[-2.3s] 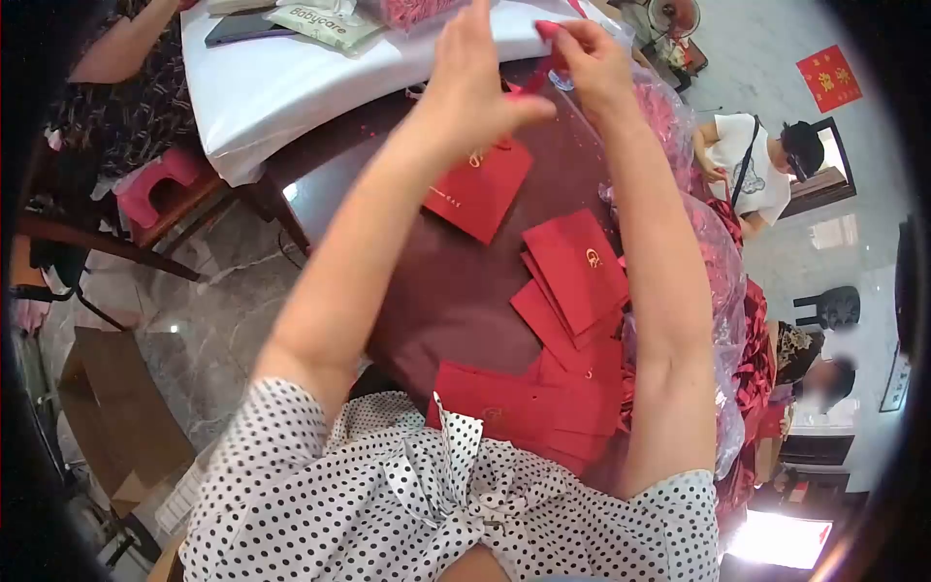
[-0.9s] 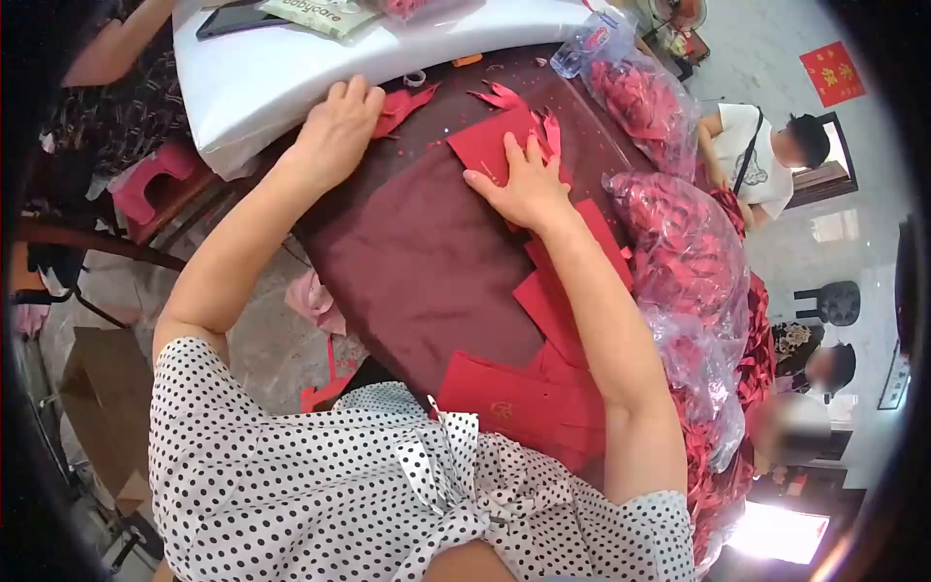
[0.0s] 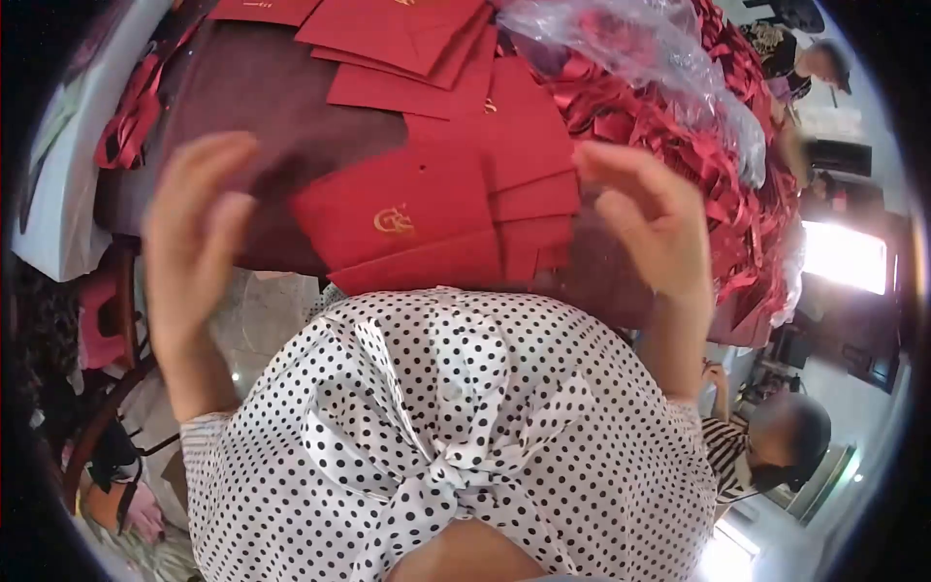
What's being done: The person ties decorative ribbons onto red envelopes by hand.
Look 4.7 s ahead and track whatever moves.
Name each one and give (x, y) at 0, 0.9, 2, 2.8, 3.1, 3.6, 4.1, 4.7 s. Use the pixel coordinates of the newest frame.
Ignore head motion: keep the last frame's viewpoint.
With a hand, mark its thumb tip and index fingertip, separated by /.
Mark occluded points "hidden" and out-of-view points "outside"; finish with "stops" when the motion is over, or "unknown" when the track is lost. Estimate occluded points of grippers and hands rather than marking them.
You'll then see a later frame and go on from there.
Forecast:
red paper gift bag with gold logo: (400, 218) (543, 238) (519, 231) (521, 263) (536, 252) (549, 241) (533, 221) (549, 242)
red satin ribbon: hidden (657, 184) (580, 187) (598, 183) (606, 192) (572, 154) (592, 191) (629, 230)
left hand: (171, 149)/(175, 112) (585, 195)/(589, 181) (558, 183)/(547, 170) (562, 202)/(567, 199) (567, 205)/(580, 195) (526, 128)/(528, 64) (513, 215)/(484, 201) (541, 188)/(505, 194)
right hand: (606, 166)/(608, 110) (640, 182)/(642, 177) (585, 197)/(592, 193) (594, 221)/(608, 201) (593, 220)/(605, 208) (595, 212)/(613, 200) (623, 245)/(639, 218) (645, 335)/(651, 321)

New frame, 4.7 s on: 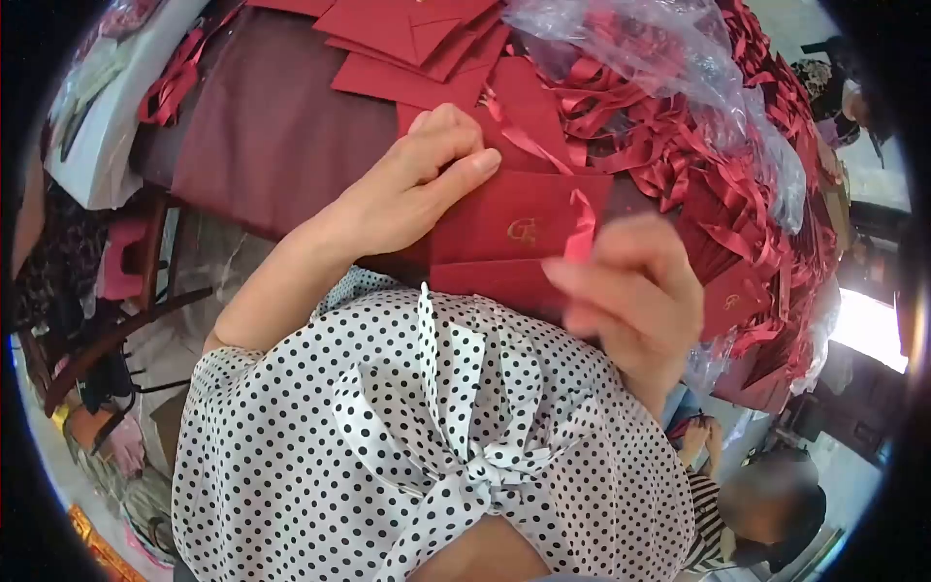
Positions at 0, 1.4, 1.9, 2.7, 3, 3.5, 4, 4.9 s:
red paper gift bag with gold logo: (516, 240) (470, 248) (473, 248) (480, 245) (475, 248) (484, 247) (482, 242) (478, 238)
red satin ribbon: (579, 218) (507, 236) (510, 232) (522, 240) (520, 247) (518, 238) (514, 243) (522, 229)
left hand: (486, 171)/(453, 179) (458, 180)/(457, 199) (461, 182)/(459, 193) (475, 181)/(472, 190) (471, 187)/(467, 199) (470, 202)/(463, 180) (475, 178)/(453, 189) (456, 154)/(454, 170)
right hand: (595, 357)/(596, 339) (495, 203)/(499, 196) (497, 200)/(500, 195) (504, 203)/(511, 197) (505, 214)/(509, 209) (508, 204)/(510, 200) (499, 206)/(501, 203) (508, 178)/(509, 172)

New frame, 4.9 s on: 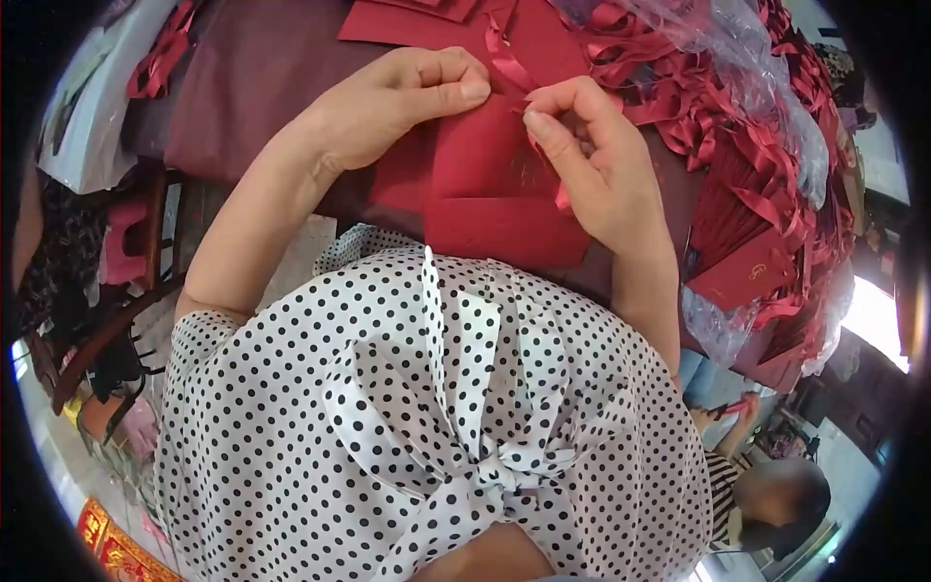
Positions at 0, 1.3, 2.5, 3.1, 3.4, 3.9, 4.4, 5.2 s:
red paper gift bag with gold logo: (502, 182) (492, 181) (528, 189) (549, 215) (536, 207) (556, 142) (521, 139) (577, 156)
red satin ribbon: (553, 172) (532, 174) (511, 123) (499, 143) (540, 142) hidden hidden hidden
red satin ribbon: hidden hidden hidden hidden hidden (680, 103) (672, 164) (682, 234)
left hand: (476, 88)/(473, 107) (468, 124)/(467, 119) (464, 130)/(478, 126) (406, 48)/(411, 50) (458, 178)/(527, 87) (495, 28)/(476, 45) (501, 46)/(476, 38) (498, 62)/(487, 62)
right hand: (538, 113)/(538, 108) (524, 137)/(532, 131) (488, 156)/(515, 128) (558, 261)/(587, 234) (564, 249)/(598, 226) (641, 101)/(644, 80) (702, 185)/(706, 183) (707, 167)/(712, 165)

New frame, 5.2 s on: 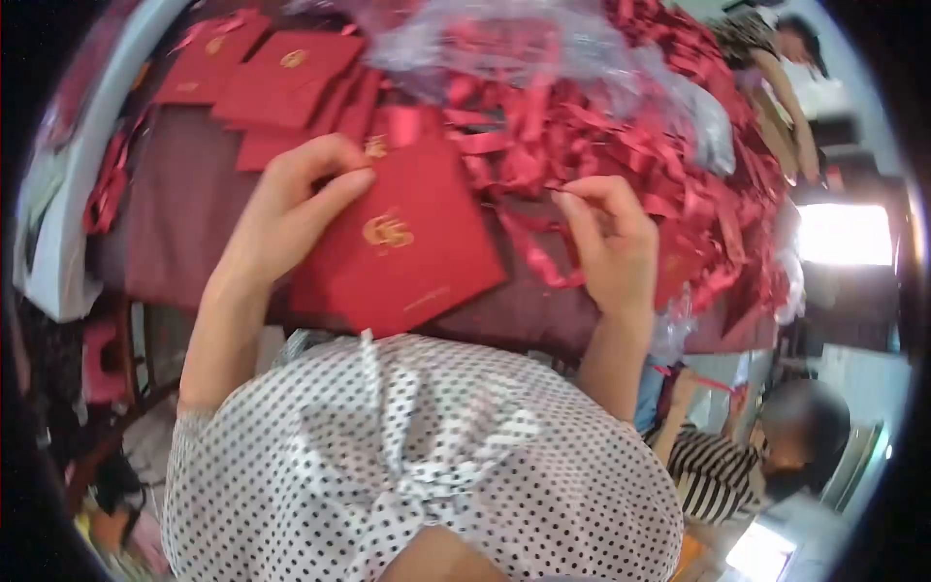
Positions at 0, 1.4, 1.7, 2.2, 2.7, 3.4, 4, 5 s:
red paper gift bag with gold logo: (404, 236) (360, 291) (395, 289) (370, 303) (394, 291) (389, 282) (429, 299) (372, 289)
red satin ribbon: (538, 255) (509, 250) (353, 175) (494, 243) (505, 273) (493, 262) hidden hidden
left hand: (314, 188)/(308, 190) (361, 215)/(346, 215) (366, 196)/(355, 209) (394, 202)/(387, 210) (413, 212)/(410, 197) (408, 212)/(412, 195) (393, 217)/(407, 200) (338, 152)/(342, 140)
right hand: (540, 182)/(546, 178) (404, 230)/(422, 227) (420, 241)/(436, 234) (417, 236)/(437, 233) (437, 247)/(436, 256) (421, 233)/(437, 224) (406, 247)/(434, 217) (402, 271)/(434, 227)

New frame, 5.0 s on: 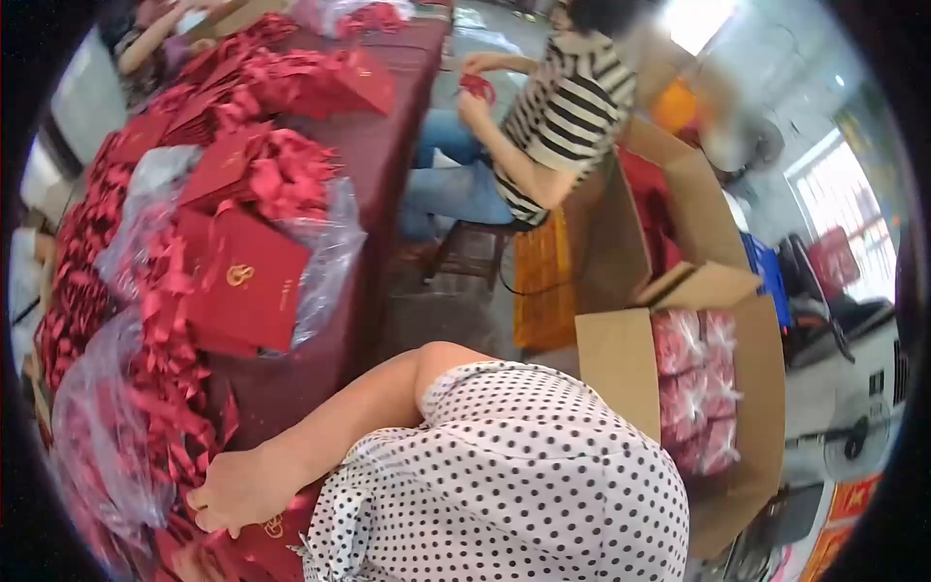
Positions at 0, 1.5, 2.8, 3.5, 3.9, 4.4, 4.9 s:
red paper gift bag with gold logo: (276, 531) (257, 526) (257, 530) (246, 483) (262, 509) (255, 508) (270, 537)
red satin ribbon: hidden hidden (178, 528) (224, 486) (217, 516) (205, 514) (213, 522)
left hand: (198, 523)/(192, 517) (230, 489)/(233, 481) (252, 542)/(236, 535) (237, 535)/(234, 541) (220, 539)/(229, 532) (223, 542)/(232, 538) (232, 539)/(230, 546)
right hand: (247, 530)/(222, 503) (265, 535)/(246, 515) (192, 525)/(181, 518) (195, 489)/(187, 486) (213, 523)/(210, 519) (225, 527)/(221, 531) (245, 533)/(240, 534)

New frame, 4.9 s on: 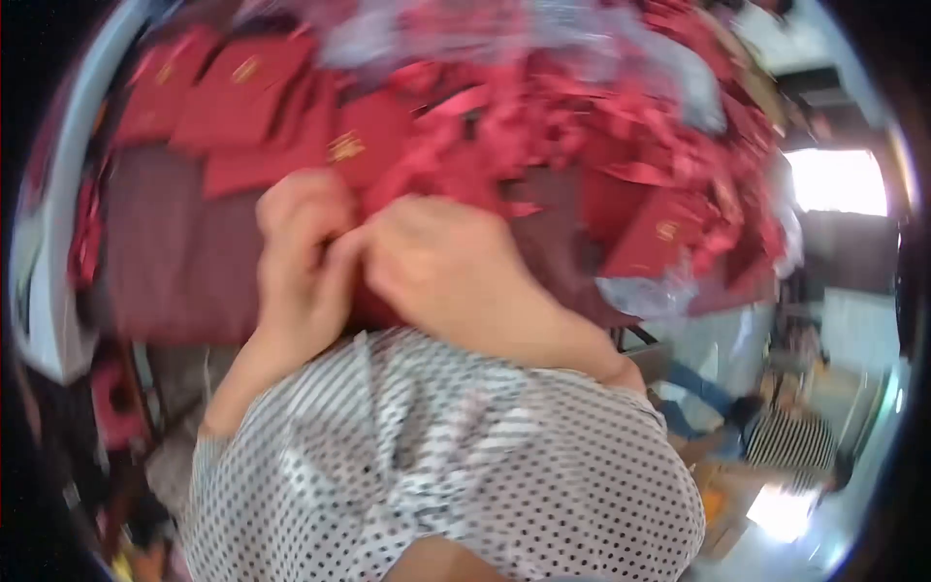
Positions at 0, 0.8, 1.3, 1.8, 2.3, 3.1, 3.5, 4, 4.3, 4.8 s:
red paper gift bag with gold logo: (407, 240) (478, 247) (388, 268) (496, 194) (367, 110) (203, 145) (210, 150) (210, 150) (205, 144) (198, 145)
red satin ribbon: (490, 186) (474, 213) (364, 234) (405, 87) outside (173, 108) (178, 109) (178, 109) (171, 104) (181, 99)
left hand: (419, 191)/(405, 186) (426, 242)/(410, 228) (482, 164)/(506, 148) (399, 92)/(413, 48) (433, 112)/(398, 52) (169, 132)/(162, 124) (175, 131)/(169, 133) (176, 131)/(168, 138) (170, 127)/(163, 128) (155, 148)/(127, 137)
right hand: (452, 231)/(450, 222) (448, 288)/(462, 256) (493, 328)/(475, 301) (513, 314)/(547, 288) (597, 295)/(676, 260) (513, 174)/(519, 171) (510, 180)/(518, 180) (507, 181)/(514, 181) (506, 181)/(513, 181) (513, 177)/(517, 173)

